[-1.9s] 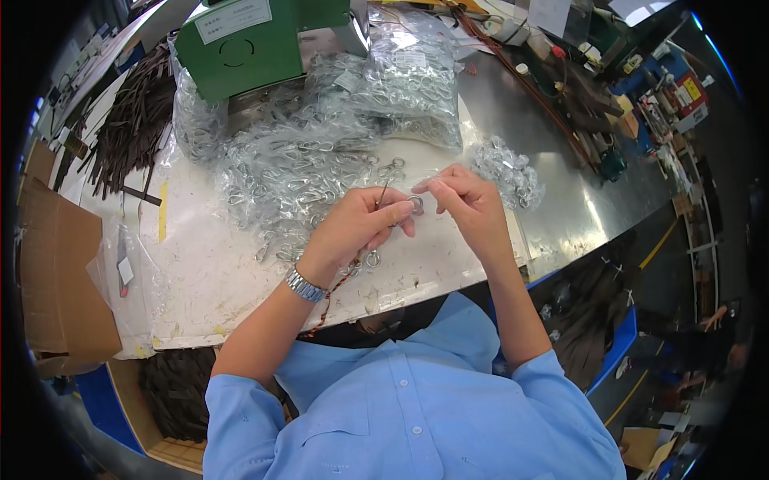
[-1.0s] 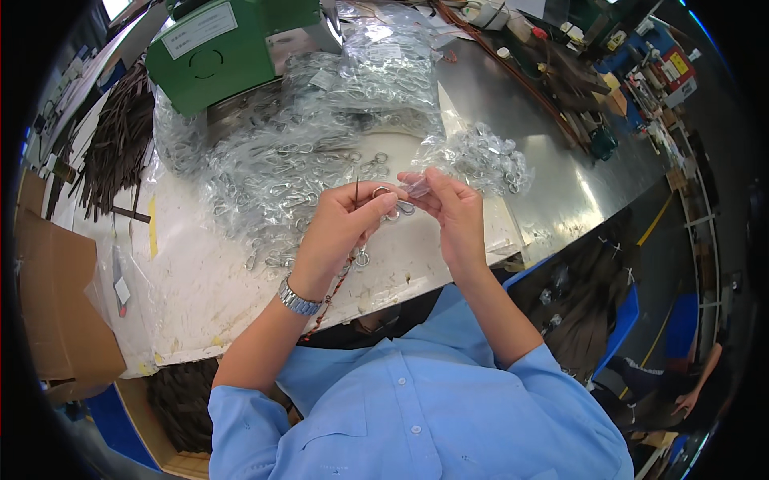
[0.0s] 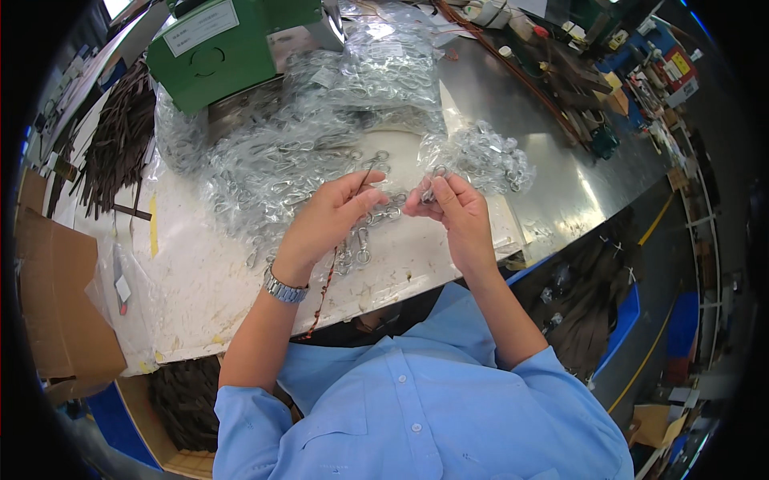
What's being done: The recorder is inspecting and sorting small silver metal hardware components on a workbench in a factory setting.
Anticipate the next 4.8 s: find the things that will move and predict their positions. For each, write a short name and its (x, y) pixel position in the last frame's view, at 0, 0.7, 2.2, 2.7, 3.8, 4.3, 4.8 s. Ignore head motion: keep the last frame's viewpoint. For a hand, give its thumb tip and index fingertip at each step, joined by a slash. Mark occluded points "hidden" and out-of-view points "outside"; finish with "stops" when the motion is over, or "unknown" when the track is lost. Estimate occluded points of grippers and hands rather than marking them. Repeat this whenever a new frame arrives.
thin dark metal pick tool: (364, 180) hidden hidden (360, 187) (379, 197) (378, 198) (354, 184)
silver swivel snap hook: (429, 196) (404, 218) hidden hidden hidden hidden hidden
small clear plastic bag: (429, 192) (404, 220) hidden hidden hidden hidden hidden
silver swivel snap hook: hidden hidden (392, 193) (391, 202) (408, 193) (401, 198) (384, 189)
small clear plastic bag: hidden hidden (386, 192) (390, 199) (417, 182) (413, 183) (421, 181)
left hand: (377, 191)/(386, 190) (395, 230)/(419, 204) (364, 179)/(372, 176) (381, 192)/(383, 198) (403, 203)/(414, 213) (401, 203)/(408, 216) (388, 191)/(396, 194)
right hand: (438, 180)/(417, 185) (416, 208)/(405, 226) (410, 199)/(415, 193) (410, 190)/(405, 199) (429, 165)/(411, 167) (424, 173)/(394, 179) (439, 167)/(410, 172)

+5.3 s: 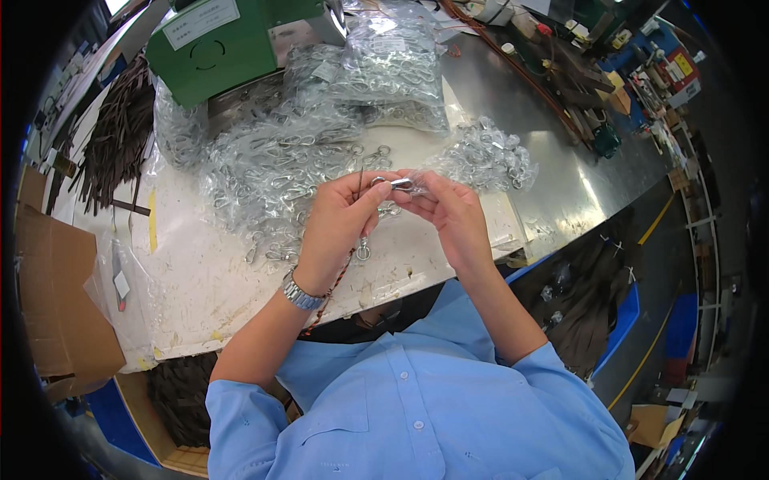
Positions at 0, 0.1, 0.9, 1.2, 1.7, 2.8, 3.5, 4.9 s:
thin dark metal pick tool: (361, 181) (362, 183) (367, 196) (371, 179) hidden (359, 166) (358, 179) (375, 194)
silver swivel snap hook: (394, 184) (397, 184) (420, 190) (448, 175) (410, 218) hidden hidden hidden
small clear plastic bag: (417, 182) (411, 184) (413, 190) (443, 182) (410, 218) hidden hidden hidden
left hand: (388, 185)/(401, 177) (388, 185)/(399, 179) (395, 192)/(396, 208) (381, 190)/(390, 186) (406, 225)/(426, 204) (363, 171)/(378, 169) (385, 184)/(384, 186) (402, 203)/(409, 212)
right hand: (430, 173)/(403, 175) (428, 174)/(401, 176) (418, 183)/(378, 181) (440, 178)/(424, 197) (420, 219)/(421, 217) (409, 195)/(411, 179) (412, 199)/(405, 195) (415, 180)/(390, 186)

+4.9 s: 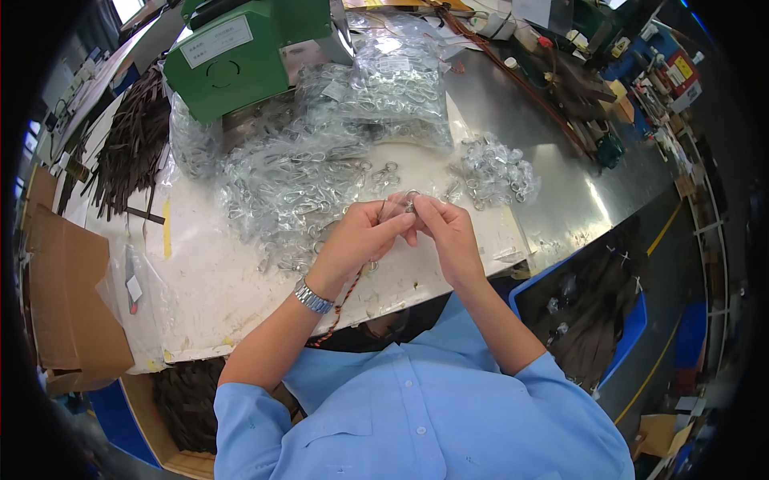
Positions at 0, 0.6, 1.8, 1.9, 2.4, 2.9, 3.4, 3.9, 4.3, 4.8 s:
thin dark metal pick tool: (382, 209) (385, 215) (365, 203) (366, 202) (363, 203) (362, 205) (370, 212) (375, 208) (371, 200) (365, 190)
silver swivel snap hook: (410, 203) (408, 223) (403, 205) (402, 204) (402, 205) (399, 205) (408, 210) (432, 201) (418, 218) (407, 226)
small clear plastic bag: (405, 204) (409, 216) (426, 197) (433, 196) (432, 197) (430, 199) (415, 201) (419, 203) (417, 216) (408, 227)
left hand: (408, 217)/(414, 225) (415, 223)/(417, 237) (396, 207)/(399, 204) (396, 205)/(398, 204) (394, 203)/(396, 202) (394, 204)/(396, 203) (400, 209)/(400, 215) (401, 215)/(406, 218) (405, 226)/(424, 205) (404, 227)/(418, 215)
right hand: (419, 195)/(396, 201) (423, 196)/(396, 204) (448, 177)/(413, 177) (451, 175)/(418, 174) (450, 178)/(420, 171) (445, 178)/(412, 176) (433, 187)/(404, 179) (426, 193)/(398, 193) (427, 228)/(427, 225) (416, 237)/(412, 219)

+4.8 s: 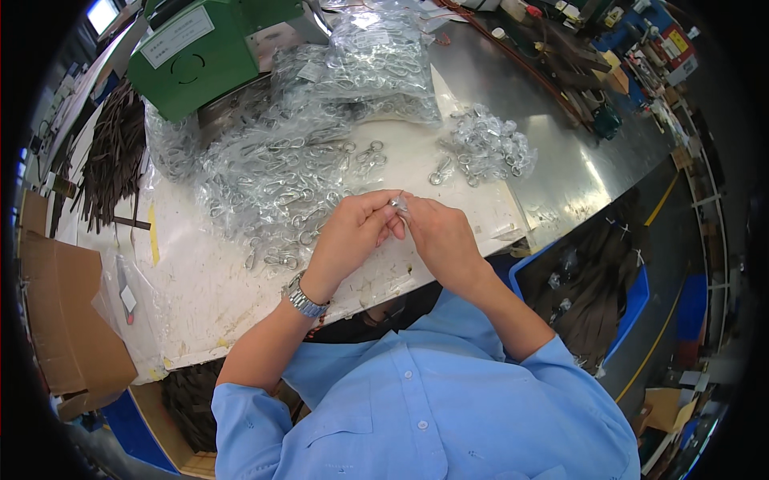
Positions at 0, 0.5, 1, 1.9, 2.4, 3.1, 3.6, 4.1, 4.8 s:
thin dark metal pick tool: (351, 172) (344, 162) (362, 190) (346, 171) (379, 201) (368, 192) (351, 188) stops
silver swivel snap hook: hidden (382, 207) (399, 199) (395, 198) (408, 208) (400, 194) (391, 183) stops
small clear plastic bag: hidden (379, 206) (395, 197) (387, 196) (411, 193) (421, 175) (416, 173) (411, 176) (419, 175)
left hand: (395, 209)/(410, 195) (349, 168)/(366, 163) (383, 187)/(385, 170) (366, 169)/(367, 200) (407, 209)/(414, 215) (397, 199)/(405, 203) (384, 187)/(394, 177) stops
right hand: (409, 219)/(403, 200) (412, 203)/(410, 179) (414, 202)/(419, 199) (414, 180)/(406, 191) (424, 177)/(422, 189) (443, 157)/(417, 166) (436, 160)/(408, 164) (436, 163)/(407, 158) (442, 161)/(412, 158)

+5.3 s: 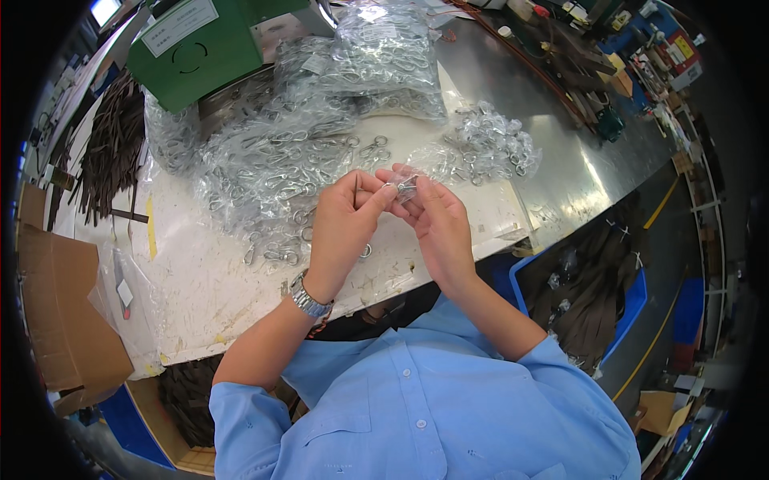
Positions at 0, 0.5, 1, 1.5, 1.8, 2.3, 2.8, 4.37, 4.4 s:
thin dark metal pick tool: (356, 191) (371, 172) hidden hidden hidden hidden (348, 153) (354, 171) (353, 171)
silver swivel snap hook: (401, 187) (424, 195) (407, 220) (408, 219) (416, 218) (410, 219) hidden hidden hidden
small clear plastic bag: (408, 184) (422, 201) (408, 225) (411, 219) (418, 217) (410, 213) hidden hidden hidden
left hand: (389, 189)/(386, 196) (369, 183)/(384, 166) (400, 233)/(428, 203) (393, 228)/(421, 199) (400, 229)/(423, 201) (390, 214)/(414, 196) (356, 162)/(371, 163) (375, 172)/(371, 184) (374, 171)/(370, 184)
right hand: (427, 174)/(394, 169) (427, 195)/(411, 212) (418, 215)/(413, 233) (419, 208)/(411, 232) (423, 210)/(417, 234) (419, 211)/(408, 233) (502, 471)/outside (404, 168)/(401, 178) (403, 167)/(399, 177)

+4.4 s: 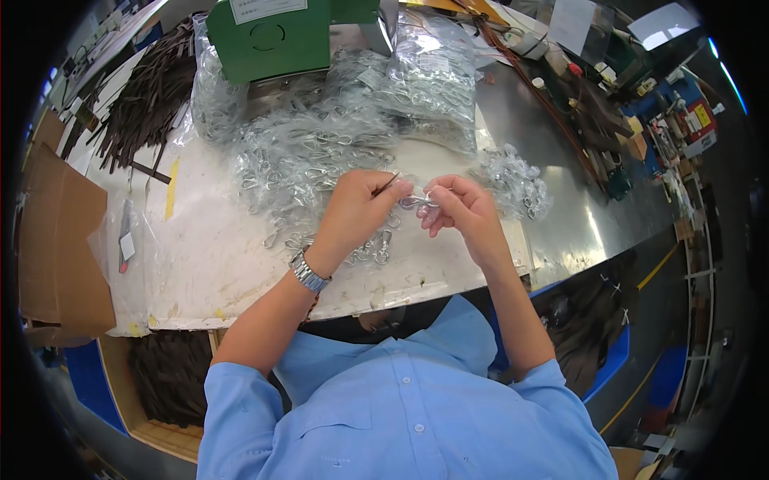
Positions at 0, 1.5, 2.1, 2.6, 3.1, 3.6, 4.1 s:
thin dark metal pick tool: (387, 184) (401, 209) hidden hidden hidden hidden hidden
silver swivel snap hook: (417, 202) (432, 218) (422, 197) (421, 198) (422, 195) (420, 195) (430, 209)
small clear plastic bag: (415, 197) (432, 214) (451, 201) (447, 198) (444, 197) stops
left hand: (407, 188)/(399, 199) (426, 231)/(425, 234) (413, 197)/(420, 201) (415, 196)/(427, 195) (412, 194)/(422, 191) (410, 193)/(420, 192) (415, 206)/(412, 213)
right hand: (434, 190)/(427, 198) (449, 198)/(426, 199) (468, 190)/(445, 190) (463, 191)/(443, 184) (462, 191)/(447, 174) (459, 192)/(446, 172) (455, 197)/(442, 177)

